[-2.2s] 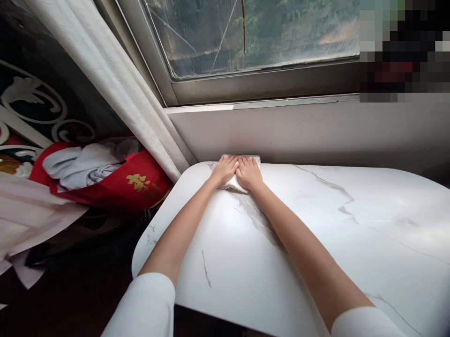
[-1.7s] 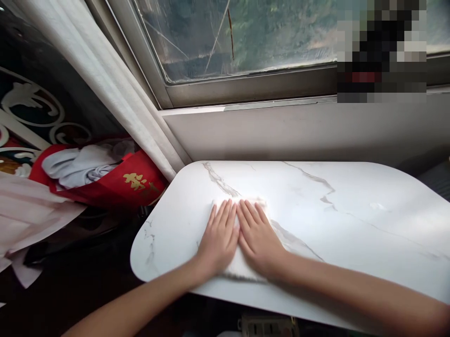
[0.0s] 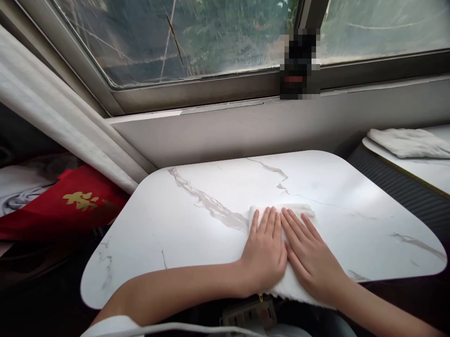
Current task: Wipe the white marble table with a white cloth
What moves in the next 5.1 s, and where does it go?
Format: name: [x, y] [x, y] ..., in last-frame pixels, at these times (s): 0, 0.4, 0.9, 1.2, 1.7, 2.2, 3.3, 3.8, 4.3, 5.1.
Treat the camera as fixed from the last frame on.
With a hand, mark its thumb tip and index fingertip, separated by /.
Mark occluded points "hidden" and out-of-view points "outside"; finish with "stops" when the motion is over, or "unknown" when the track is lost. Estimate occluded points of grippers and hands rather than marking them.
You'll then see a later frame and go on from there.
white wiping cloth: [287, 247] [278, 204] [273, 167] [293, 189] [335, 249] [296, 167] [386, 245] [327, 168] [326, 175] [301, 204]
left hand: [287, 241]/[283, 214] [277, 196]/[273, 181] [271, 163]/[267, 154] [293, 182]/[285, 169] [341, 242]/[328, 213] [295, 160]/[290, 152] [396, 241]/[377, 212] [327, 161]/[320, 152] [328, 169]/[320, 158] [302, 198]/[298, 181]
right hand: [286, 244]/[279, 215] [279, 197]/[270, 178] [275, 164]/[268, 155] [294, 183]/[284, 170] [336, 244]/[332, 219] [298, 160]/[289, 154] [395, 243]/[379, 216] [330, 161]/[318, 154] [331, 169]/[321, 159] [304, 197]/[296, 178]

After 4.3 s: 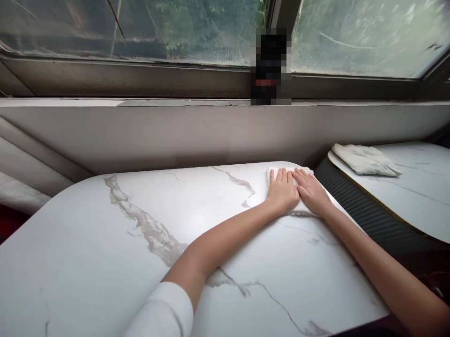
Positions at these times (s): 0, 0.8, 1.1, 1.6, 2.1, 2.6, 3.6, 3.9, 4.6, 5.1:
white wiping cloth: [294, 191] [265, 229] [243, 176] [247, 191] [204, 319] [206, 183] outside [152, 234] [145, 198] outside
left hand: [296, 185]/[290, 172] [266, 222]/[264, 200] [243, 173]/[240, 162] [243, 185]/[242, 172] [199, 319]/[209, 269] [203, 176]/[203, 164] [135, 326]/[150, 276] [145, 222]/[150, 200] [140, 189]/[145, 176] [36, 336]/[63, 284]
right hand: [299, 185]/[290, 173] [269, 220]/[262, 197] [247, 172]/[242, 163] [248, 183]/[244, 171] [207, 326]/[207, 271] [204, 176]/[206, 165] outside/[147, 287] [147, 226]/[157, 200] [139, 193]/[149, 176] outside/[37, 306]

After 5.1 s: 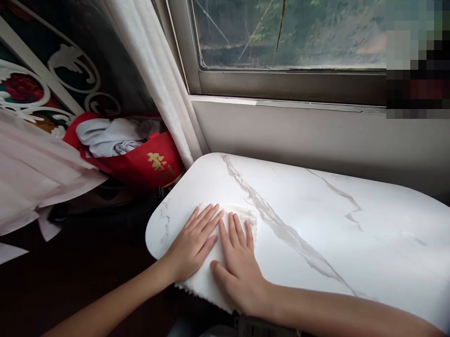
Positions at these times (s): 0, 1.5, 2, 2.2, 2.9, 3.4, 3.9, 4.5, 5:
white wiping cloth: [217, 251] [181, 242] [205, 186] [226, 168] [243, 206] [278, 275] [285, 180] [308, 219] [358, 308]
left hand: [215, 235]/[225, 213] [177, 226]/[188, 205] [203, 177]/[208, 167] [224, 161]/[227, 153] [241, 196]/[244, 182] [273, 265]/[286, 235] [286, 173]/[287, 163] [310, 207]/[307, 190] [354, 295]/[355, 259]
right hand: [212, 260]/[218, 219] [170, 251]/[181, 213] [204, 179]/[209, 166] [225, 163]/[229, 153] [245, 202]/[245, 183] [276, 282]/[281, 238] [290, 175]/[290, 163] [313, 212]/[309, 193] [355, 297]/[358, 261]

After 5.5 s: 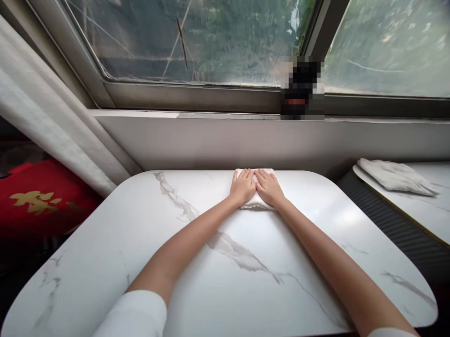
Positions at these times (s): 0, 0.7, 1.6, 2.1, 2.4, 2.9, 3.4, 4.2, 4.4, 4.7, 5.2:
white wiping cloth: [256, 189] [280, 215] [296, 197] [309, 186] [330, 205] [372, 299] [310, 231] [281, 193] [280, 223] [272, 294] [224, 208]
left hand: [252, 179]/[254, 172] [277, 203]/[273, 190] [295, 187]/[291, 176] [310, 178]/[302, 169] [336, 198]/[326, 183] [389, 306]/[367, 255] [311, 215]/[306, 201] [281, 185]/[278, 176] [281, 211]/[279, 196] [271, 274]/[275, 243] [221, 191]/[223, 182]
right hand: [257, 181]/[255, 171] [278, 207]/[272, 191] [297, 184]/[289, 175] [309, 174]/[302, 168] [333, 192]/[323, 183] [376, 292]/[369, 258] [311, 210]/[300, 199] [284, 181]/[279, 176] [284, 208]/[280, 194] [272, 288]/[271, 248] [223, 198]/[223, 183]

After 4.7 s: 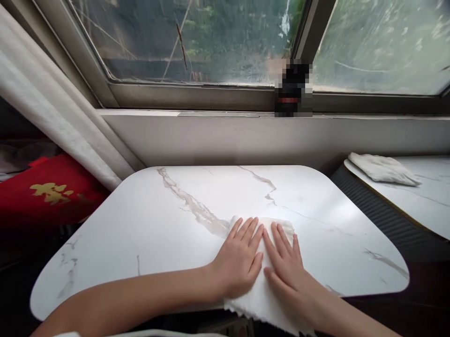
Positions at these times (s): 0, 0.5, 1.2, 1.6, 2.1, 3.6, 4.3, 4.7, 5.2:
white wiping cloth: [264, 267] [223, 199] [214, 191] [183, 270] [181, 188] [136, 201] [170, 189] [177, 252] [206, 219]
left hand: [264, 251]/[268, 226] [219, 183]/[221, 176] [213, 178]/[216, 171] [187, 253]/[195, 225] [181, 173]/[186, 168] [131, 188]/[139, 179] [166, 178]/[173, 170] [173, 241]/[179, 216] [204, 207]/[206, 192]
right hand: [265, 263]/[264, 229] [221, 189]/[221, 176] [213, 185]/[215, 172] [182, 271]/[179, 234] [178, 181]/[184, 168] [133, 186]/[137, 177] [168, 178]/[174, 169] [175, 239]/[175, 216] [208, 205]/[204, 191]

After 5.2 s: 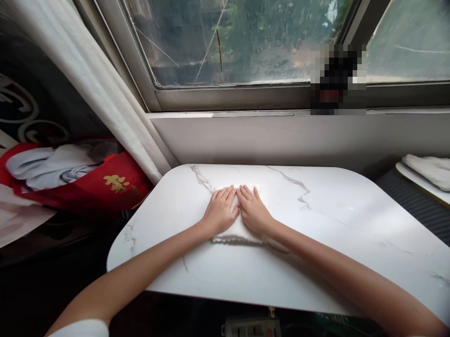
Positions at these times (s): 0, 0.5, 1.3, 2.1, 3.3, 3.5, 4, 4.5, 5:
white wiping cloth: [238, 216] [254, 176] [310, 269] [304, 180] [356, 235] [352, 205] [367, 203] [384, 277] [318, 204]
left hand: [236, 204]/[238, 190] [253, 168]/[255, 160] [310, 261]/[305, 229] [306, 171]/[300, 161] [363, 227]/[351, 204] [358, 196]/[347, 182] [373, 197]/[366, 183] [401, 277]/[388, 242] [319, 189]/[321, 180]
right hand: [241, 203]/[235, 188] [257, 166]/[255, 160] [304, 261]/[299, 228] [305, 168]/[298, 162] [360, 218]/[347, 201] [352, 191]/[343, 181] [371, 193]/[361, 182] [392, 272]/[391, 239] [320, 190]/[319, 180]

